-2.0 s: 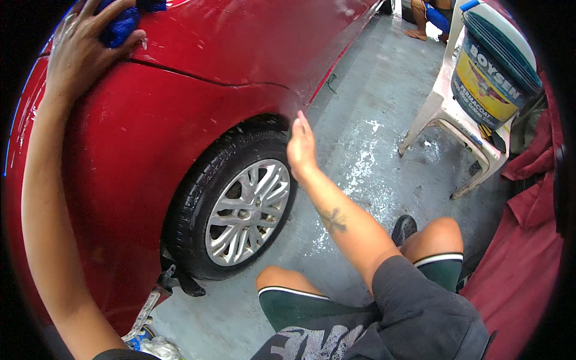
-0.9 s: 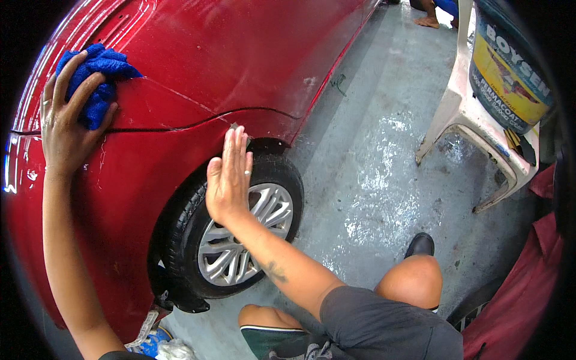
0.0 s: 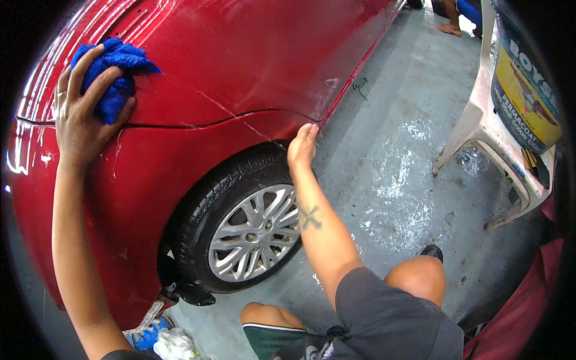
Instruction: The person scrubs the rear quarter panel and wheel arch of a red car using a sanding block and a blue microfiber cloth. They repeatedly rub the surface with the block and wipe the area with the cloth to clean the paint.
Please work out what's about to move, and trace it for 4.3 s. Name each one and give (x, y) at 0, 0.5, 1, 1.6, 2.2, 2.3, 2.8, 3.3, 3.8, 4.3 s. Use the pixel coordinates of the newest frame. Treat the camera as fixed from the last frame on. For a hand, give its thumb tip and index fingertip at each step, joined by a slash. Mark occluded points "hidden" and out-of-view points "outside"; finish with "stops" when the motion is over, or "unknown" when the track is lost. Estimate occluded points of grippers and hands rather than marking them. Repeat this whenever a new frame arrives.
blue microfiber cloth: (116, 74) (110, 88) (111, 86) (109, 86) (112, 79) (111, 78) (110, 91) (126, 53) (106, 91) (111, 75)
left hand: (114, 100)/(110, 73) (112, 109)/(108, 80) (110, 114)/(105, 87) (113, 110)/(109, 83) (115, 102)/(110, 73) (112, 108)/(107, 80) (113, 108)/(110, 80) (121, 83)/(115, 54) (112, 108)/(105, 83) (116, 103)/(108, 76)
right hand: (294, 126)/(305, 123) (284, 140)/(298, 132) (300, 144)/(310, 134) (314, 139)/(317, 130) (303, 128)/(310, 124) (292, 136)/(301, 130) (267, 149)/(286, 136) (320, 129)/(325, 127) (213, 181)/(233, 147) (259, 139)/(282, 119)

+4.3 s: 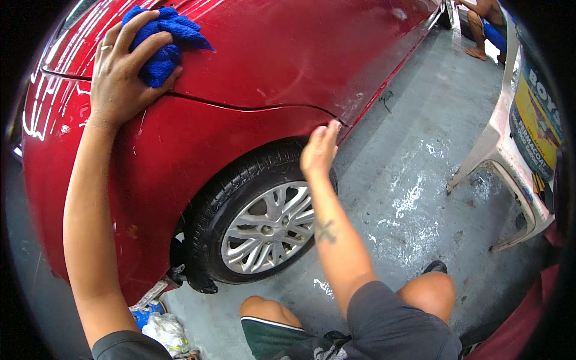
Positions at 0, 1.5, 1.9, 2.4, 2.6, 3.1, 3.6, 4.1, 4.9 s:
blue microfiber cloth: (165, 41) (160, 53) (153, 61) (167, 40) (161, 46) (167, 43) (158, 64) (154, 69) (171, 48)
left hand: (164, 70)/(162, 41) (160, 68)/(162, 41) (154, 77)/(156, 50) (163, 64)/(163, 33) (163, 64)/(164, 35) (163, 72)/(160, 44) (159, 80)/(157, 57) (155, 84)/(153, 58) (163, 75)/(159, 49)
right hand: (295, 131)/(318, 116) (322, 130)/(332, 127) (306, 139)/(321, 131) (340, 135)/(343, 134) (344, 136)/(347, 134) (303, 133)/(322, 122) (251, 151)/(277, 123) (270, 148)/(290, 120) (332, 130)/(339, 126)

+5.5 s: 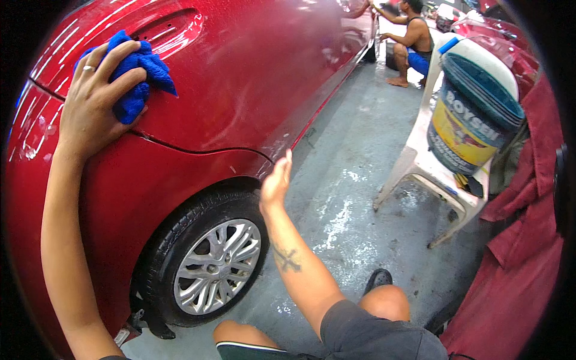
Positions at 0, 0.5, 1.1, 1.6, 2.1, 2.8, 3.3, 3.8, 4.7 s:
blue microfiber cloth: (135, 74) (138, 73) (133, 86) (122, 112) hidden hidden hidden hidden (182, 152)
grey sanding block: hidden hidden hidden (442, 239) (394, 176) (410, 269) (395, 298) hidden hidden
left hand: (125, 105)/(135, 76) (135, 99)/(144, 77) (136, 115)/(146, 91) (125, 144)/(132, 118) unknown
right hand: (283, 158)/(285, 151) (391, 197)/(398, 179) (405, 264)/(405, 253) (445, 242)/(447, 237) (407, 161)/(415, 150) (413, 260)/(417, 265) (398, 297)/(402, 293) (384, 296)/(385, 286) (387, 297)/(391, 288)

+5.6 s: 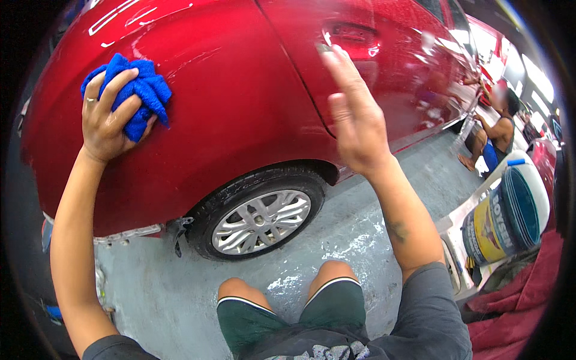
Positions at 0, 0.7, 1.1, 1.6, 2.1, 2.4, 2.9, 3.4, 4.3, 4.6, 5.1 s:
blue microfiber cloth: (132, 94) (142, 97) (134, 100) (137, 101) (136, 97) (136, 98) (142, 95) (137, 97) (141, 97) (140, 97) (145, 95)
grey sanding block: (325, 52) (324, 144) (310, 139) (303, 135) (281, 101) (294, 126) (301, 130) (275, 87) (236, 8) (223, 3) outside
left hand: (146, 110)/(139, 99) (150, 114)/(142, 101) (142, 115)/(134, 102) (145, 115)/(138, 101) (149, 113)/(140, 100) (150, 113)/(142, 98) (154, 115)/(145, 102) (154, 116)/(143, 105) (159, 116)/(150, 105) (160, 116)/(149, 106) (161, 114)/(154, 104)
right hand: (331, 100)/(326, 64) (305, 169)/(301, 143) (292, 166)/(289, 134) (284, 164)/(279, 131) (269, 138)/(265, 101) (283, 159)/(279, 126) (284, 158)/(279, 126) (269, 120)/(262, 83) (238, 51)/(231, 17) (222, 29)/(217, 0) (223, 16)/outside

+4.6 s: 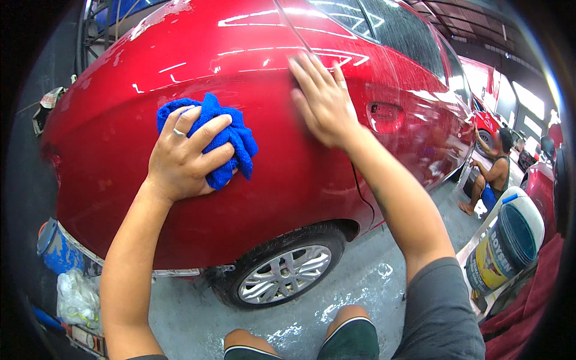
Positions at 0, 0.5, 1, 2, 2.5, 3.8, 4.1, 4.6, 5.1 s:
blue microfiber cloth: (212, 139) (219, 138) (212, 138) (212, 138) (234, 91) (133, 136) (191, 116) (201, 82) (199, 78)
grey sanding block: (301, 68) (299, 52) (296, 106) (328, 142) hidden (377, 268) (381, 249) (363, 220) hidden
left hand: (228, 164)/(224, 151) (231, 162)/(231, 151) (226, 164)/(225, 150) (227, 163)/(224, 149) (251, 117)/(241, 76) (144, 140)/(132, 127) (196, 124)/(198, 110) (196, 83)/(207, 65) (199, 83)/(208, 63)
right hand: (295, 94)/(295, 64) (296, 81)/(294, 53) (293, 152)/(289, 116) (318, 164)/(315, 132) (369, 271)/(369, 257) (376, 269)/(378, 264) (381, 243)/(378, 239) (364, 216)/(365, 208) (289, 214)/(312, 199)

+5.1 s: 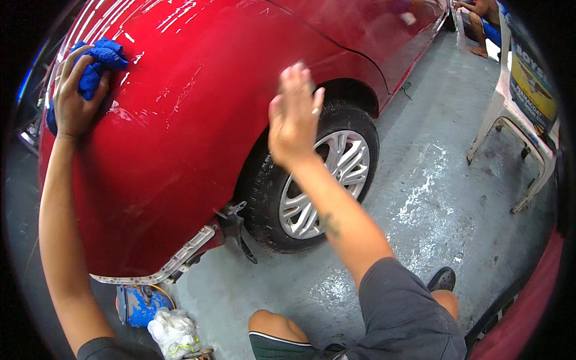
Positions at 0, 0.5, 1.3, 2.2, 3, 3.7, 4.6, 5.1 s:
grey sanding block: hidden hidden (311, 67) hidden (223, 165) hidden (357, 60) hidden
right hand: (267, 106)/(281, 73) (285, 103)/(297, 73) (284, 90)/(296, 61) (270, 92)/(285, 58) (232, 166)/(228, 131) (296, 77)/(310, 53) (324, 67)/(344, 55) (273, 119)/(294, 85)

